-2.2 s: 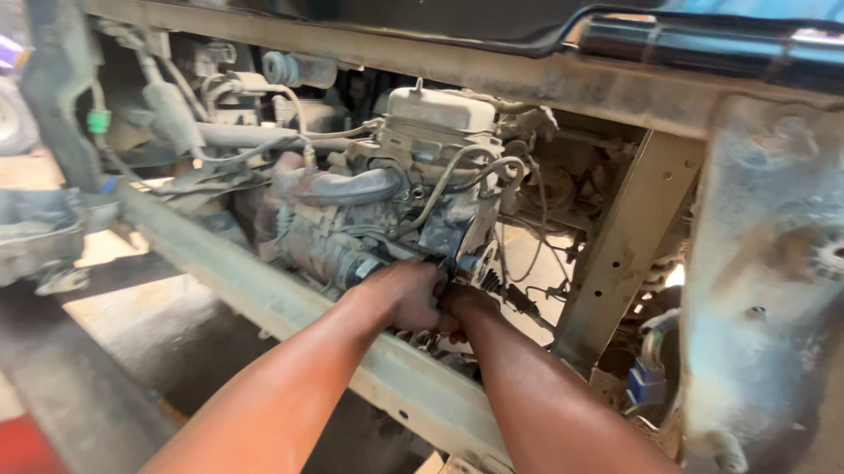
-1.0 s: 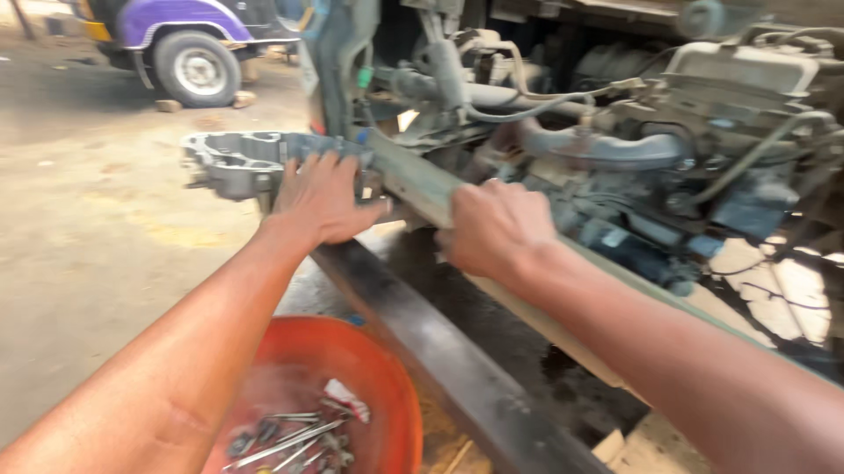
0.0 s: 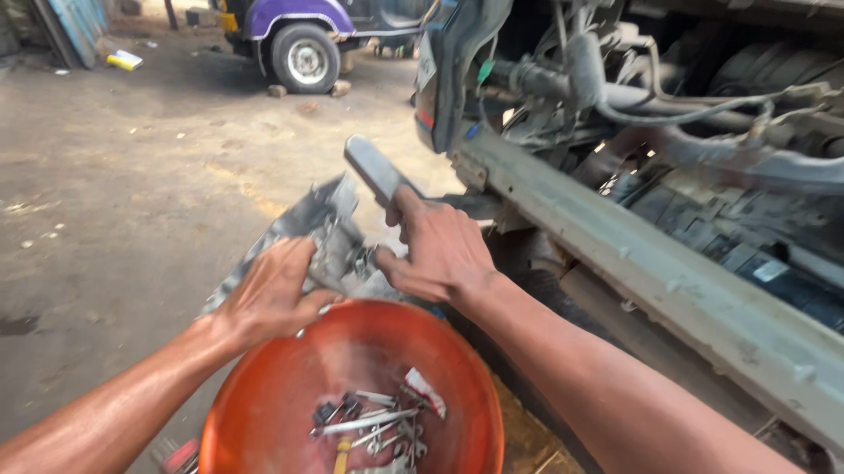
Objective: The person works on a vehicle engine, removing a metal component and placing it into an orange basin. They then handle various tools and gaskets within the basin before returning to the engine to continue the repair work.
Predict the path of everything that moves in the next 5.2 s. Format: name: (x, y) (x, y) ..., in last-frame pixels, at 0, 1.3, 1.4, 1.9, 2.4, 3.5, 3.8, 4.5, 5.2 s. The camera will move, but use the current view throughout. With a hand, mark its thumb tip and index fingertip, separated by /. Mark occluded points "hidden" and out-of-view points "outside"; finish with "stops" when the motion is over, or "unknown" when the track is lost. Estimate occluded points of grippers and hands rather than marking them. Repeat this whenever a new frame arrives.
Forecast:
cast aluminium engine cover: (316, 250) (473, 423) (488, 420) (532, 443) (548, 446) (547, 472) outside outside outside
orange plastic basin: (353, 402) (353, 402) (338, 407) (351, 411) (279, 399) (330, 421) stops
left hand: (333, 298)/(316, 268) (386, 366)/(384, 370) (393, 401)/(384, 382) outside/(353, 385) (269, 473)/(276, 387) (483, 423)/(485, 410) (495, 439)/(486, 419) (473, 387)/(480, 398) (530, 432)/(537, 426)
right hand: (383, 254)/(398, 221) (535, 403)/(551, 430) (557, 410)/(570, 426) (612, 446)/(617, 458) (619, 456)/(633, 453) (506, 416)/(520, 403) (516, 423)/(519, 397) (489, 384)/(491, 399) (607, 459)/(614, 469)

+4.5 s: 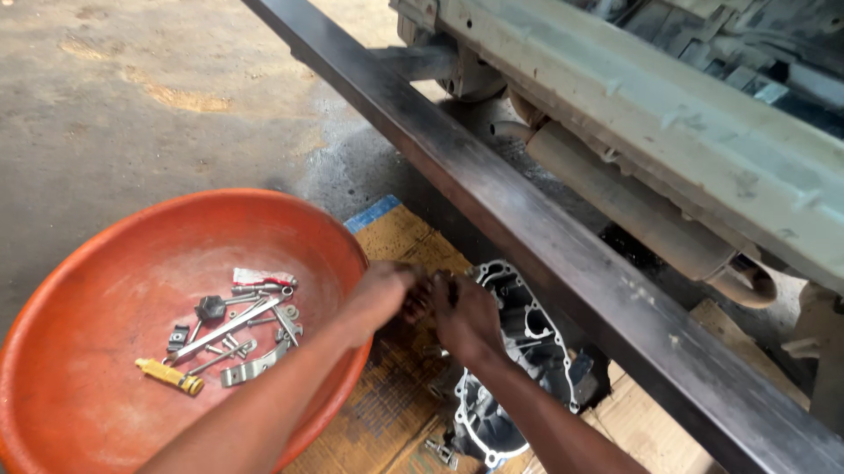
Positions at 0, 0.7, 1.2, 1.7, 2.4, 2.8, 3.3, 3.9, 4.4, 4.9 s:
cast aluminium engine cover: (514, 369) (523, 370) (541, 413) (541, 413) (541, 413) (541, 413) hidden hidden hidden hidden
left hand: (422, 283)/(430, 294) (485, 324)/(493, 318) (524, 327)/(531, 336) (521, 336)/(529, 343) (494, 270)/(505, 288) (746, 178)/(774, 170) outside outside outside outside
right hand: (440, 278)/(443, 294) (563, 342)/(569, 350) (595, 409)/(609, 417) (601, 401)/(604, 406) (417, 345)/(430, 346) (764, 300)/(735, 312) outside outside outside outside

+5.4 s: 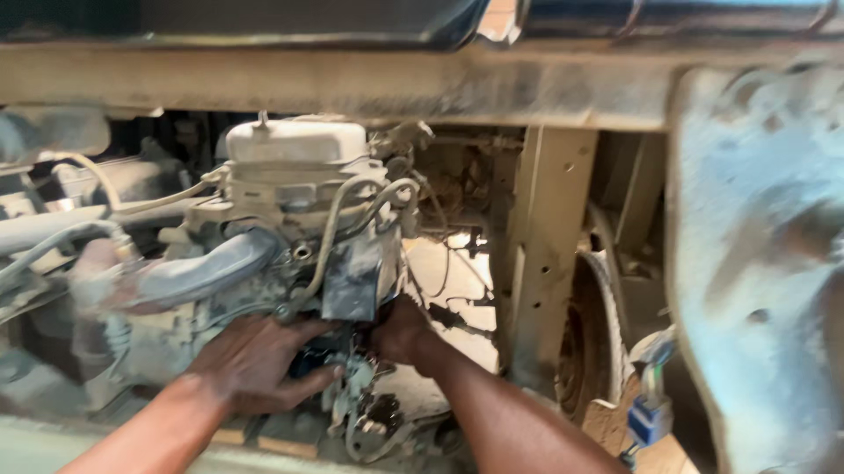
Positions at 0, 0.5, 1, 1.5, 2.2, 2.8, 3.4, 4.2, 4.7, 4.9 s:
left hand: (337, 375)/(333, 322) (335, 370)/(321, 326) (333, 374)/(320, 330) (329, 381)/(320, 333) (337, 381)/(326, 337) (339, 374)/(320, 342) (393, 392)/(402, 320) (397, 356)/(403, 329) (393, 359)/(404, 332) (378, 374)/(383, 359)
right hand: (363, 338)/(376, 331) (360, 338)/(364, 334) (353, 339)/(358, 337) (360, 333)/(354, 338) (363, 336)/(365, 343) (361, 343)/(357, 345) (399, 334)/(392, 335) (408, 333)/(410, 341) (408, 333)/(402, 340) (410, 336)/(412, 336)

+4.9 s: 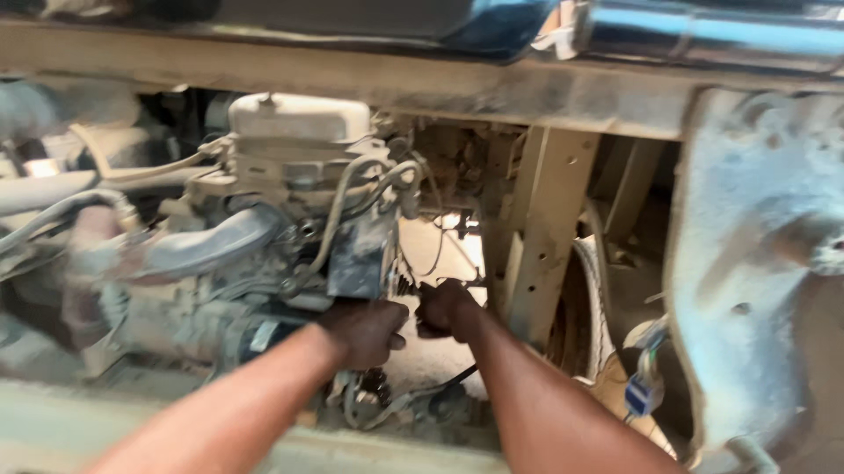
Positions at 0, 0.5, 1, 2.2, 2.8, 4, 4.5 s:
left hand: (394, 339)/(398, 326) (356, 344)/(363, 324) (349, 356)/(362, 331) (346, 347)/(363, 320) (340, 343)/(353, 320) (338, 344)/(351, 324) (337, 348)/(349, 332)
right hand: (420, 307)/(421, 307) (417, 312)/(419, 312) (407, 301)/(406, 306) (411, 288)/(402, 289) (408, 291)/(402, 293) (406, 290)/(397, 298) (401, 284)/(391, 296)

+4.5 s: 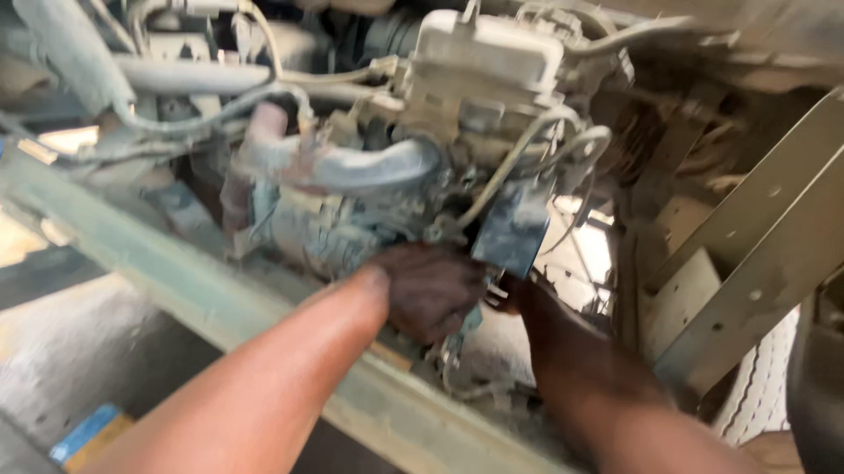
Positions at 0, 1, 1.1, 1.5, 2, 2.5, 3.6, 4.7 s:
left hand: (456, 314)/(469, 299) (475, 334)/(459, 313) (457, 322)/(444, 313) (300, 341)/(336, 322) outside outside outside outside
right hand: (503, 255)/(489, 264) (536, 307)/(537, 320) (524, 319)/(529, 337) (469, 375)/(463, 368) (22, 407)/(39, 382) outside outside outside

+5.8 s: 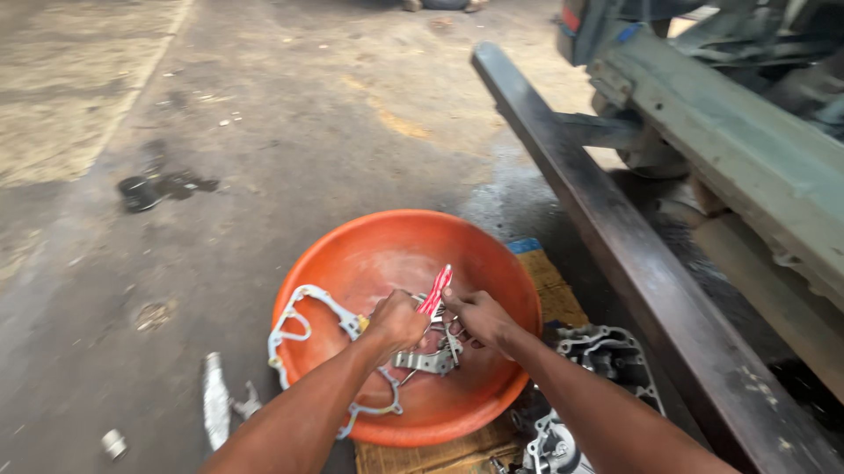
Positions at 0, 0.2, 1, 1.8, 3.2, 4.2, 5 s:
red and white sealant tube: (435, 292) (434, 288) (447, 277) (460, 278) (449, 309) stops
left hand: (420, 319)/(422, 332) (428, 321)/(436, 329) (446, 304)/(450, 316) (456, 298)/(456, 306) (444, 320)/(447, 335) (444, 320)/(445, 332) (455, 312)/(459, 324)
right hand: (445, 290)/(446, 318) (436, 301)/(437, 324) (453, 301)/(452, 318) (465, 289)/(464, 304) (445, 318)/(450, 337) (452, 318)/(453, 334) (450, 313)/(455, 332)

